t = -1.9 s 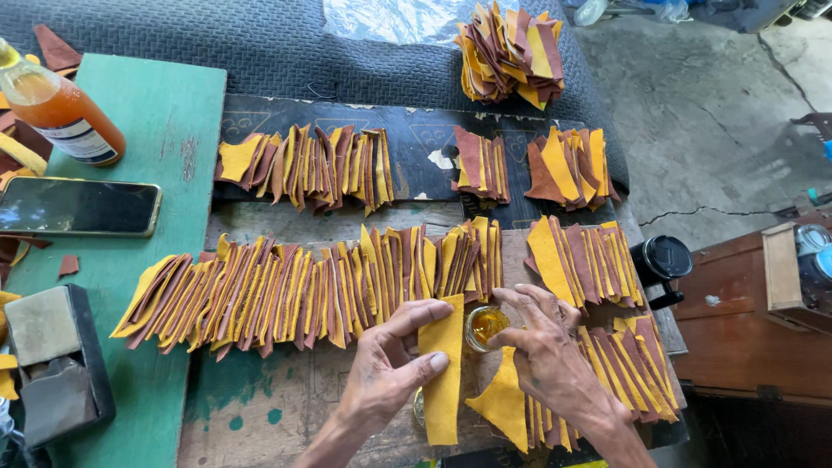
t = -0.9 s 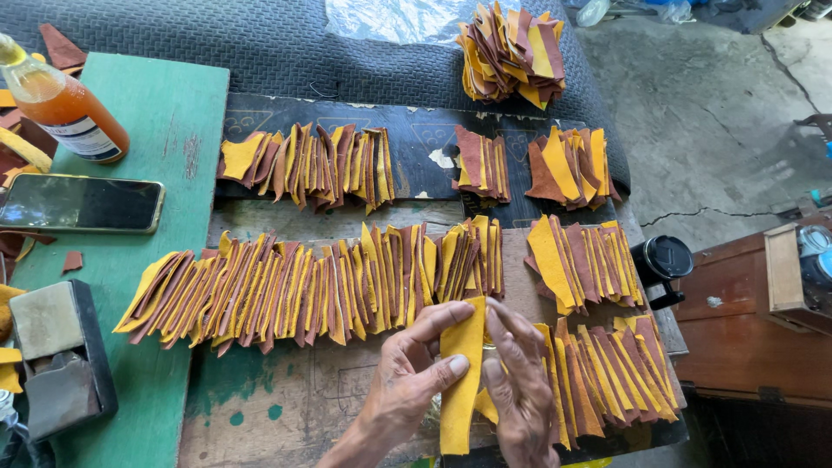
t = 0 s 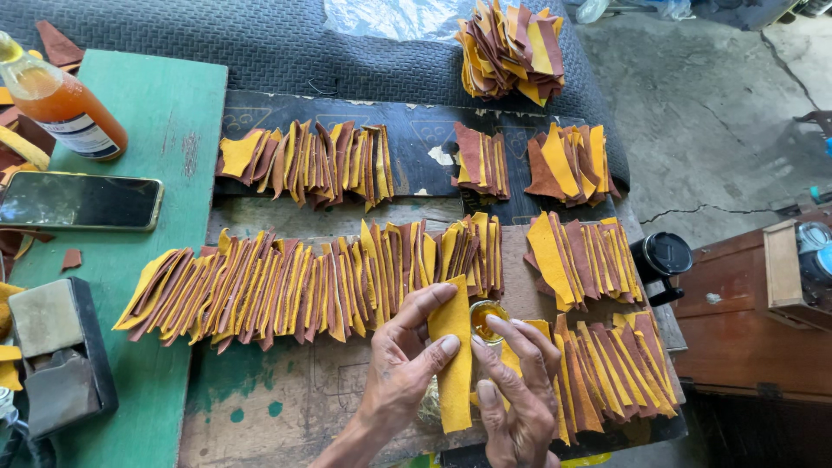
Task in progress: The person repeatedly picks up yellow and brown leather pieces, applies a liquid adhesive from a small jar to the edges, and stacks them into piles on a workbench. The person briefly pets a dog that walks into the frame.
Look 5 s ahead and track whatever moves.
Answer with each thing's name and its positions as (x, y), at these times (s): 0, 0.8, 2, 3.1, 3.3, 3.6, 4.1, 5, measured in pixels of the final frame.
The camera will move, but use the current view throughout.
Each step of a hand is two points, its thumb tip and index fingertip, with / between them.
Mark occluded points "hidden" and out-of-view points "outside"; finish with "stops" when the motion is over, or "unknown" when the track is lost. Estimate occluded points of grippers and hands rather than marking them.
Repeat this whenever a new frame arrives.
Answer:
narrow yellow leather piece: (452, 354) (452, 334) (440, 309) (435, 243) (451, 172) (466, 160) (468, 163) (464, 151)
left hand: (459, 346)/(452, 292) (462, 354)/(452, 288) (458, 340)/(433, 263) (444, 257)/(421, 204) (454, 178)/(456, 147) (467, 156)/(464, 134) (466, 165)/(465, 141) (514, 159)/(512, 122)
right hand: (484, 379)/(477, 340) (482, 377)/(479, 331) (465, 382)/(471, 351) (500, 366)/(490, 351) (516, 365)/(494, 350) (517, 350)/(496, 343) (512, 349)/(498, 345) (561, 200)/(555, 145)

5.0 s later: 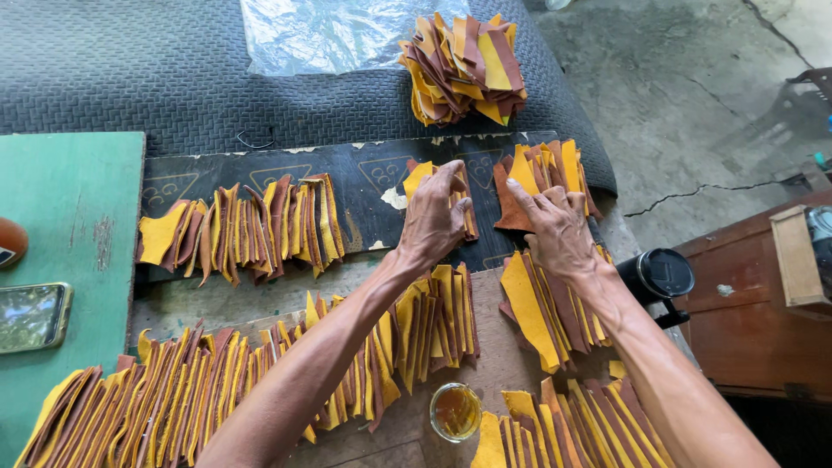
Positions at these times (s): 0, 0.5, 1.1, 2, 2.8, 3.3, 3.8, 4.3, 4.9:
reddish-brown leather piece: (510, 203) (509, 197) (579, 173) (499, 311) (440, 465) outside outside outside outside
left hand: (468, 203)/(460, 163) (454, 202)/(445, 162) (437, 198)/(426, 161) (494, 326)/(497, 313) outside/(441, 411) outside/(437, 413) outside/(433, 399) outside/(434, 403) outside/(438, 409)
right hand: (529, 238)/(512, 181) (530, 219)/(518, 174) (583, 194)/(618, 183) (552, 293)/(577, 224) (463, 447)/(482, 383) (468, 445)/(473, 385) outside/(463, 425) outside/(459, 418) (476, 461)/(473, 392)

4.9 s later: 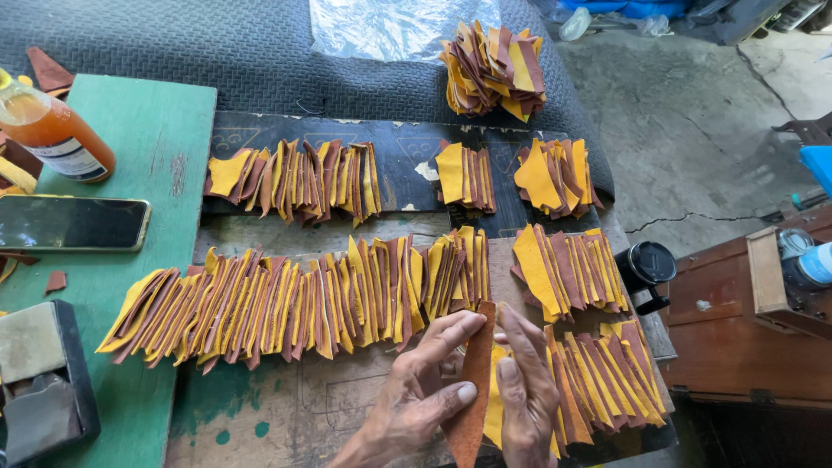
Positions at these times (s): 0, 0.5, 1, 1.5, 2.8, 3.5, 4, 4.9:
reddish-brown leather piece: (473, 383) (467, 378) (429, 354) (417, 364) (436, 357) (433, 355) (445, 359) (442, 356)
left hand: (477, 393)/(479, 320) (471, 380)/(471, 309) (437, 353)/(427, 299) (424, 380)/(419, 318) (442, 382)/(437, 307) (439, 380)/(434, 308) (451, 384)/(445, 309) (450, 382)/(443, 308)
right hand: (509, 361)/(508, 312) (494, 375)/(491, 328) (499, 363)/(481, 339) (515, 364)/(472, 343) (495, 384)/(491, 325) (509, 385)/(486, 355) (481, 392)/(480, 344) (476, 410)/(463, 368)

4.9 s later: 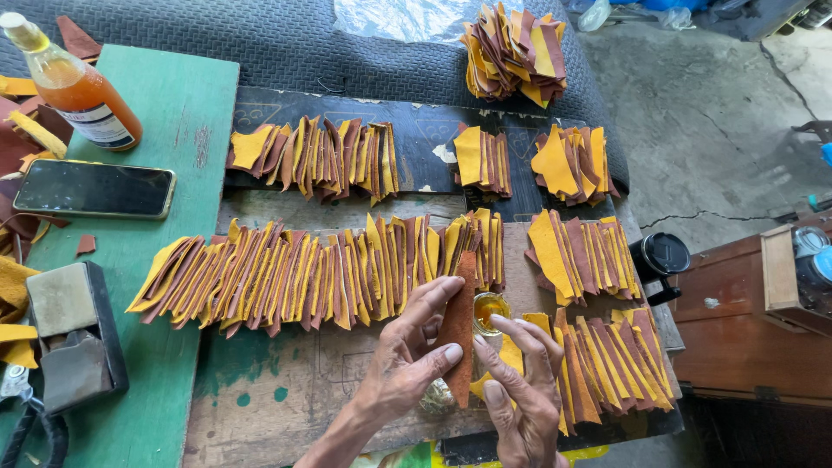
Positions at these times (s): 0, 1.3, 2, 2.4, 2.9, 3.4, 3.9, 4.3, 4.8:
reddish-brown leather piece: (458, 329) (452, 321) (455, 310) (449, 302) (442, 298) (461, 301) (469, 154) stops
left hand: (465, 352)/(459, 284) (460, 343)/(458, 285) (473, 351)/(464, 281) (466, 342)/(453, 274) (459, 337)/(449, 271) (479, 346)/(467, 273) (467, 166)/(476, 126) (472, 157)/(477, 126) (464, 162)/(474, 126)
right hand: (489, 381)/(478, 341) (516, 399)/(505, 366) (489, 383)/(484, 333) (480, 390)/(480, 342) (481, 400)/(476, 364) (530, 359)/(498, 324) (523, 349)/(499, 331) (517, 342)/(497, 336) (499, 329)/(513, 334)

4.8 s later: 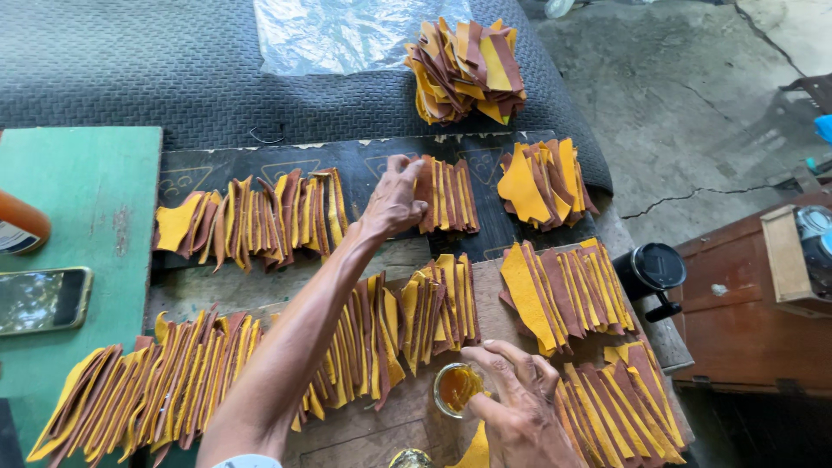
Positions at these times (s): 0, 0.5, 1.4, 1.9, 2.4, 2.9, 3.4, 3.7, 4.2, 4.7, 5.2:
wide pointed yellow leather piece: (523, 186) (523, 186) (530, 170) (508, 308) (471, 434) (464, 446) (449, 444) (440, 439) (450, 452) (426, 430) (426, 458)
left hand: (415, 204)/(419, 162) (430, 202)/(433, 163) (436, 208)/(441, 163) (489, 300)/(515, 271) outside/(468, 384) outside/(462, 395) outside/(435, 384) outside/(420, 383) outside/(439, 399) outside/(403, 378) outside/(411, 409)
right hand: (458, 418)/(475, 421) (549, 222)/(558, 171) (554, 183)/(561, 137) (554, 249)/(614, 171) (507, 394)/(507, 347) (506, 427)/(497, 383) outside/(472, 431) outside/(469, 445) outside/(480, 382) outside/(445, 445) outside/(443, 435)

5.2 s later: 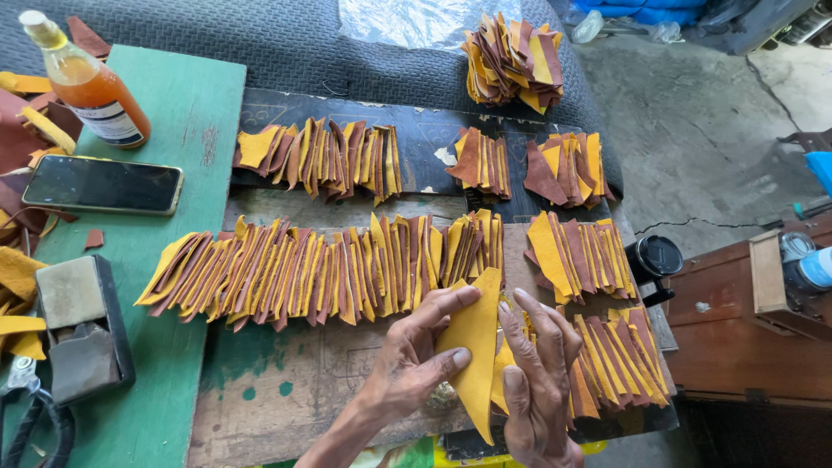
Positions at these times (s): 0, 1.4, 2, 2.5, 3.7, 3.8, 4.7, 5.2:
wide pointed yellow leather piece: (472, 348) (417, 316) (426, 321) (435, 313) (435, 304) (433, 303) (419, 290) (435, 305)
left hand: (472, 358)/(475, 293) (420, 358)/(419, 298) (430, 363)/(431, 295) (445, 356)/(436, 288) (445, 346)/(432, 277) (445, 343)/(431, 276) (431, 334)/(415, 267) (444, 343)/(434, 277)
right hand: (516, 367)/(503, 312) (532, 332)/(506, 327) (527, 327)/(505, 330) (489, 367)/(470, 313) (484, 395)/(474, 339) (481, 397)/(473, 341) (481, 402)/(466, 364) (482, 373)/(466, 318)

